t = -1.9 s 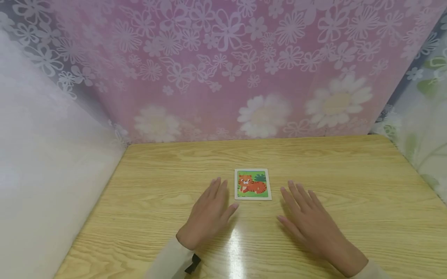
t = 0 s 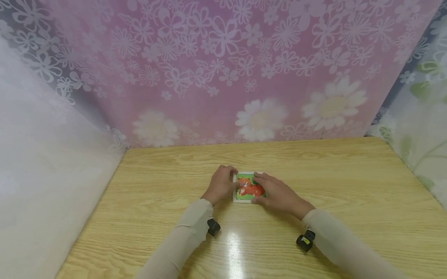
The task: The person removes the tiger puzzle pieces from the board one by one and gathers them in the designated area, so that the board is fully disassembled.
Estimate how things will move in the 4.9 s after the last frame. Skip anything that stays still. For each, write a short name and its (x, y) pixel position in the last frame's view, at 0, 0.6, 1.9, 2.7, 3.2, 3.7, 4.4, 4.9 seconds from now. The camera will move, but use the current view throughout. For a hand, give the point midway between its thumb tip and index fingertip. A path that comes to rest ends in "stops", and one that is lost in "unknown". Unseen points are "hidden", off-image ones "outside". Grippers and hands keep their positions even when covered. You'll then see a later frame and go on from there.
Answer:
green puzzle piece with tiger ear: (241, 178) (241, 178) (242, 177) (225, 175) (213, 178) (211, 180) stops
left hand: (245, 178) (245, 179) (244, 176) (226, 173) (215, 176) stops

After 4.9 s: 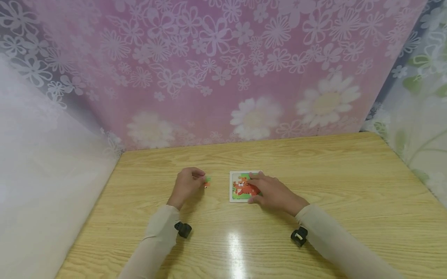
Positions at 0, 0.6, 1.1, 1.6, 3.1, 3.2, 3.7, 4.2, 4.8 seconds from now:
puzzle piece with tiger face: (238, 185) (238, 185) (238, 185) (238, 185) (238, 185) (238, 184) (238, 184) (225, 185) (204, 188)
left hand: (211, 177) (231, 179) (241, 185) (241, 186) (240, 184) (240, 183) (239, 182) (226, 180) (205, 185)

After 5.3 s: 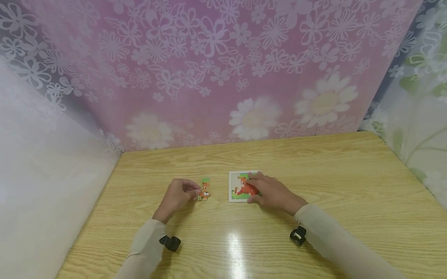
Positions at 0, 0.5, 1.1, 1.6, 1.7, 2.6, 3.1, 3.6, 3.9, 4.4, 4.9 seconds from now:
green puzzle piece with tiger paws: (236, 195) (236, 195) (236, 195) (236, 195) (236, 195) (236, 195) (236, 194) (235, 193) (235, 191) (231, 191) (214, 193)
left hand: (205, 191) (208, 191) (208, 190) (210, 187) (212, 186) (238, 195) (239, 195) (239, 195) (239, 192) (233, 188) (216, 190)

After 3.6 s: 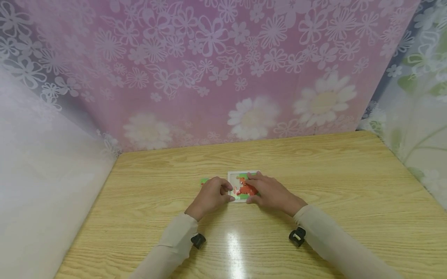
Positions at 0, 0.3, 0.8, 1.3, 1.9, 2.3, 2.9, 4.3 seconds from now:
green puzzle piece with tiger paws: (234, 193) (234, 191) (230, 191) (212, 193) (202, 203) (202, 206) (202, 206) (203, 210)
left hand: (238, 195) (238, 193) (232, 188) (215, 190) (205, 199) (205, 204) (206, 203) (234, 187)

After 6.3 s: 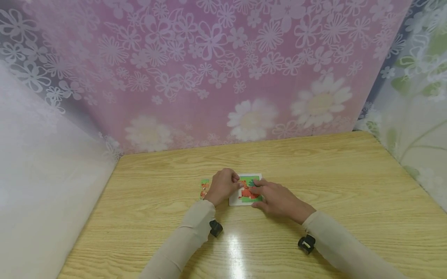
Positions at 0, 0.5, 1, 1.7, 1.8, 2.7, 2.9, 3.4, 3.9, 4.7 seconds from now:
green puzzle piece with orange patch: (245, 179) (245, 179) (245, 178) (238, 176) (235, 175) (219, 181) (219, 181) (219, 182) (217, 181) (215, 180)
left hand: (246, 182) (246, 182) (246, 182) (237, 175) (234, 175) (217, 181) (217, 181) (216, 181) (235, 183) (250, 189)

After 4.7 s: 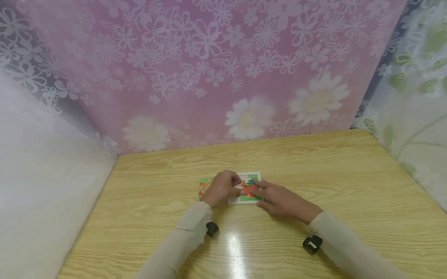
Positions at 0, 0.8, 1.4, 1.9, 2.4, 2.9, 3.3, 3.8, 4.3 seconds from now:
orange tiger body puzzle piece: (244, 188) (244, 188) (244, 187) (244, 186) (243, 186) (233, 182) (217, 186) (215, 192) (214, 192)
left hand: (248, 188) (248, 188) (248, 188) (247, 187) (246, 184) (235, 178) (221, 182) (218, 189) (219, 189)

